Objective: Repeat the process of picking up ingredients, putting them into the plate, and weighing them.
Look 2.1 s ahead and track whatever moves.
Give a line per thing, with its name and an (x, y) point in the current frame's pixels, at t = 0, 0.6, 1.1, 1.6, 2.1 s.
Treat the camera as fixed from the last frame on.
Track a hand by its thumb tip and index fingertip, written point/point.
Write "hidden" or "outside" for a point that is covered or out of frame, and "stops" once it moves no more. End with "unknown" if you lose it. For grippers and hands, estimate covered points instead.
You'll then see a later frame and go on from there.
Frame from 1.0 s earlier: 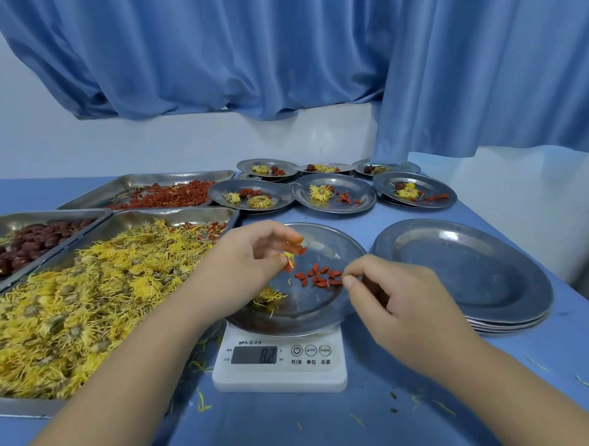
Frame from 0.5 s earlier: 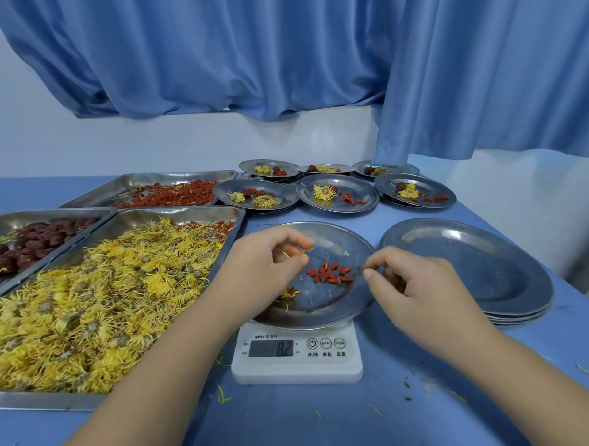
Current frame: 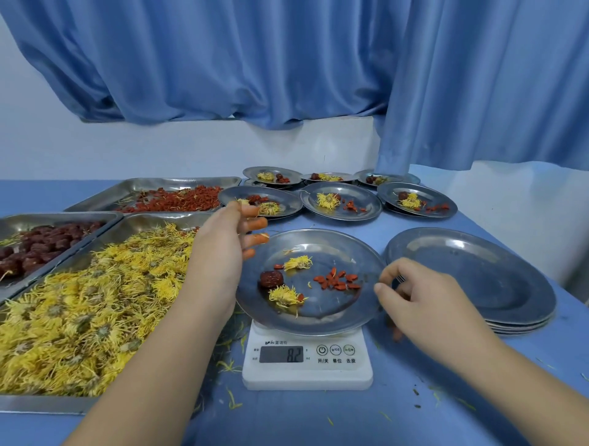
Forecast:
round metal plate with chrysanthemums, goji berries and a date: (311, 280) (319, 266) (334, 171) (334, 193) (326, 194)
left hand: (234, 203)/(260, 210) (204, 207)/(226, 207) (208, 206)/(244, 207) (198, 207)/(235, 200) (213, 207)/(243, 202)
right hand: (376, 285)/(381, 293) (386, 272)/(385, 268) (379, 179)/(379, 173) (365, 200)/(371, 193) (344, 199)/(342, 197)

